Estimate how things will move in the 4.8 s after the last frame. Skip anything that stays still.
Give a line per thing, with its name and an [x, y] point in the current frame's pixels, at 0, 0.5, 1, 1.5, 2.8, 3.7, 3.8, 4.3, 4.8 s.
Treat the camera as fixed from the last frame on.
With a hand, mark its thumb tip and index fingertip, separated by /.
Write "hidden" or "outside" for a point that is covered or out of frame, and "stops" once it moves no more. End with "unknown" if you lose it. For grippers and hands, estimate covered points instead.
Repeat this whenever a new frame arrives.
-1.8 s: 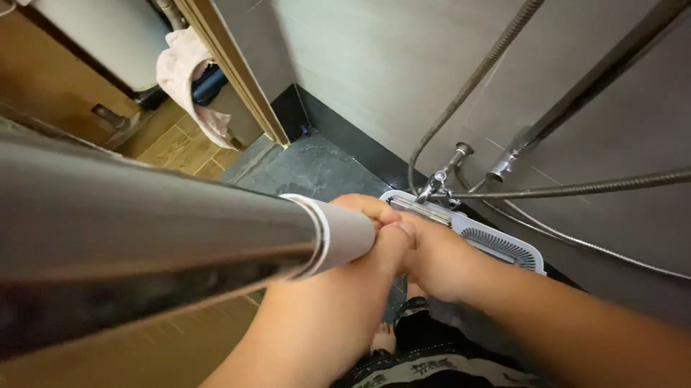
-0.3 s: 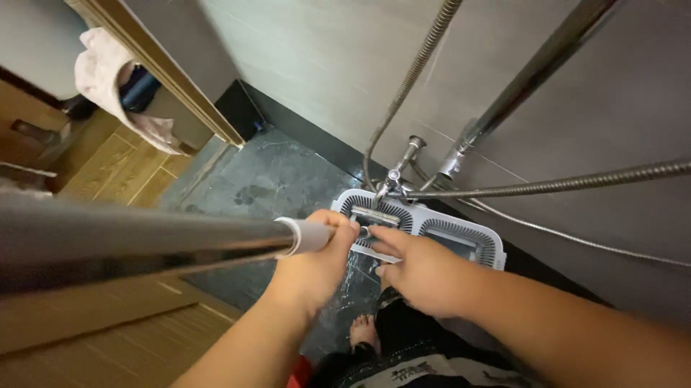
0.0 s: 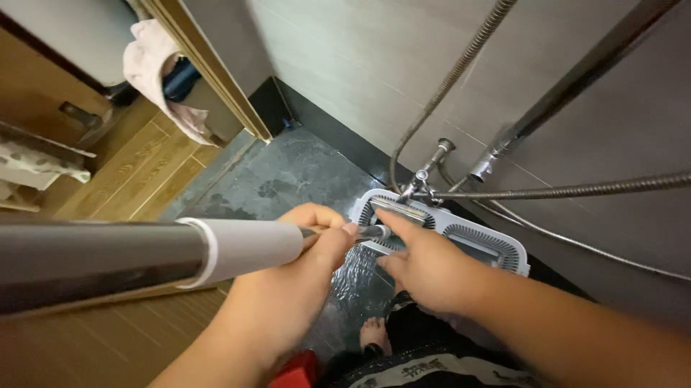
flat mop with steel pole: [302, 238] [236, 314] [278, 272] [322, 226] [335, 264] [268, 290] [272, 292] [289, 255] [306, 219]
left hand: [352, 230]/[349, 247] [316, 293]/[298, 297] [323, 264]/[327, 265] [354, 224]/[355, 226] [383, 278]/[356, 256] [293, 292]/[306, 270] [310, 290]/[319, 270] [339, 249]/[341, 236] [353, 223]/[352, 217]
right hand: [377, 264]/[376, 216] [343, 281]/[334, 255] [361, 281]/[348, 231] [375, 275]/[359, 225] [351, 271]/[339, 262] [344, 278]/[326, 240] [352, 276]/[335, 238] [374, 275]/[361, 238] [382, 276]/[369, 236]

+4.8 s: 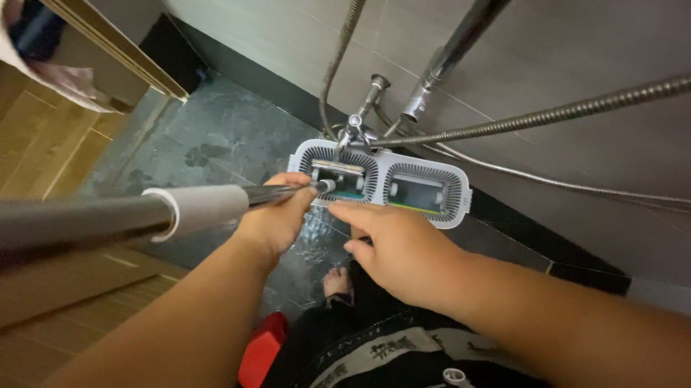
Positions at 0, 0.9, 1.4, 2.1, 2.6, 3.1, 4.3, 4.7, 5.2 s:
flat mop with steel pole: [259, 195] [238, 226] [237, 147] [214, 142] [250, 123] [261, 154] [271, 185] [273, 199] [289, 197]
left hand: [313, 192]/[312, 185] [308, 217]/[303, 225] [305, 153]/[300, 156] [294, 145]/[292, 156] [309, 135]/[309, 141] [313, 158]/[311, 164] [312, 183]/[318, 191] [310, 192]/[314, 186] [321, 190]/[321, 182]
right hand: [353, 247]/[333, 206] [340, 253]/[327, 204] [351, 254]/[338, 201] [364, 242]/[355, 203] [334, 247]/[334, 210] [328, 230]/[320, 200] [296, 210]/[282, 184] [304, 214]/[291, 170] [350, 215]/[344, 169]

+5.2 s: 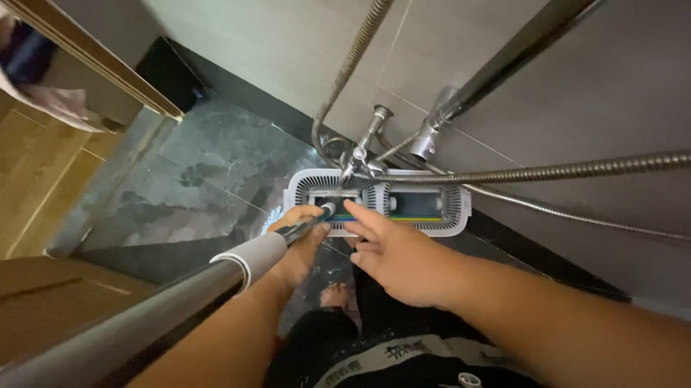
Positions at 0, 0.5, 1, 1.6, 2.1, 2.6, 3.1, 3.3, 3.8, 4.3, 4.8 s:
flat mop with steel pole: [292, 234] [292, 219] [256, 306] [240, 368] [268, 278] [292, 235] [250, 261] [222, 306] [199, 355] [209, 328] [220, 339]
left hand: [325, 226]/[325, 217] [335, 215]/[330, 217] [334, 268]/[326, 262] [311, 362]/[304, 364] [324, 255]/[319, 257] [335, 226]/[329, 227] [319, 237]/[313, 244] [320, 264]/[313, 276] [306, 309]/[298, 317] [294, 269]/[288, 266] [304, 272]/[298, 270]
right hand: [359, 258]/[350, 206] [357, 261]/[347, 211] [331, 278]/[334, 224] [321, 296]/[306, 249] [334, 282]/[321, 226] [362, 273]/[354, 219] [354, 263]/[346, 216] [347, 265]/[342, 223] [361, 259]/[365, 219] [393, 222]/[396, 190] [390, 214]/[388, 197]

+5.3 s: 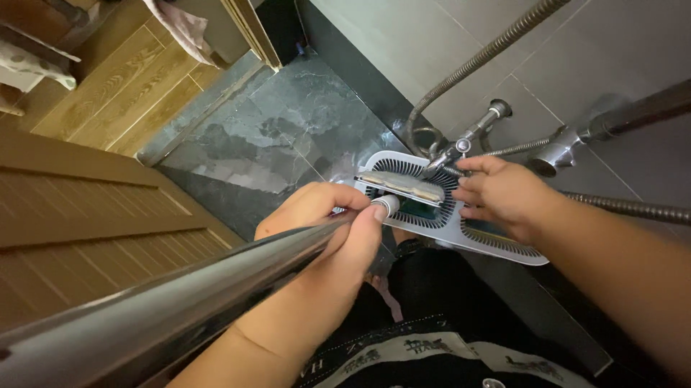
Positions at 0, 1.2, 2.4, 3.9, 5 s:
flat mop with steel pole: [292, 248] [256, 132] [336, 131] [470, 32] outside
white two-compartment mop bucket: [453, 213] [501, 279] [484, 209] stops
left hand: [379, 211]/[369, 212] [368, 151]/[347, 194] [414, 145]/[403, 163] [558, 90]/[529, 125] unknown
right hand: [464, 182]/[457, 167] [479, 222]/[470, 208] [491, 216]/[472, 199] [497, 206]/[475, 193] [420, 174]/[415, 151]

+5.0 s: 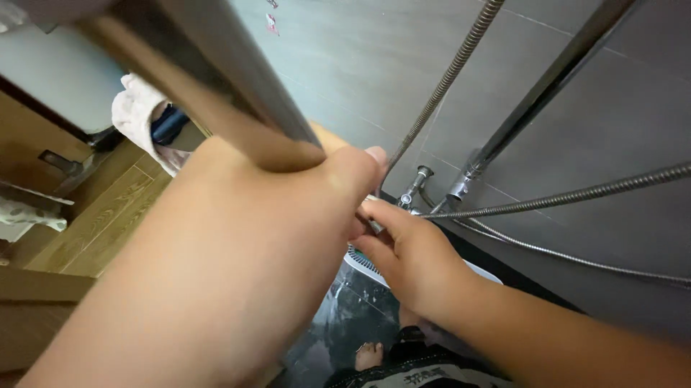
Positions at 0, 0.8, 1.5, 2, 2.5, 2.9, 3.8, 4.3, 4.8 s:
flat mop with steel pole: [281, 135] [274, 220] [140, 209] [99, 215] [102, 200] [63, 186] outside outside outside
left hand: [363, 165]/[328, 210] [242, 144]/[222, 172] outside/[106, 54] unknown
right hand: [353, 240]/[350, 228] [311, 252]/[313, 228] [240, 259]/[223, 215] [162, 267]/[120, 202] [189, 247]/[165, 201] [192, 214]/[178, 187] [27, 124]/[24, 114] outside outside

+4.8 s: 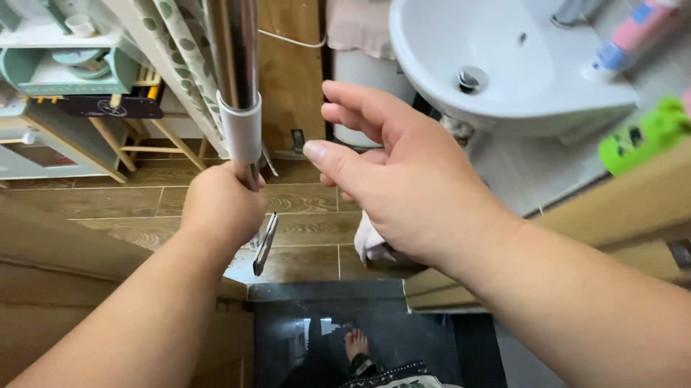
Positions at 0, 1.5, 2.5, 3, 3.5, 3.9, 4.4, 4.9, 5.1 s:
flat mop with steel pole: [246, 167] [236, 82] [250, 96] [248, 102] [254, 95] [250, 96] [264, 84] [234, 86] [222, 87]
left hand: [259, 194]/[261, 187] [238, 111]/[229, 108] [253, 116]/[242, 118] [255, 124]/[243, 127] [259, 117]/[249, 122] [255, 116]/[246, 122] [251, 122]/[247, 118] [244, 100]/[245, 99] [235, 111]/[236, 110]
right hand: [318, 154]/[325, 94] [226, 54]/[226, 65] [246, 65]/[242, 81] [244, 73]/[245, 90] [249, 61]/[252, 76] [245, 64]/[244, 80] [233, 85]/[239, 99] [206, 52]/[215, 73] [198, 52]/[202, 66]

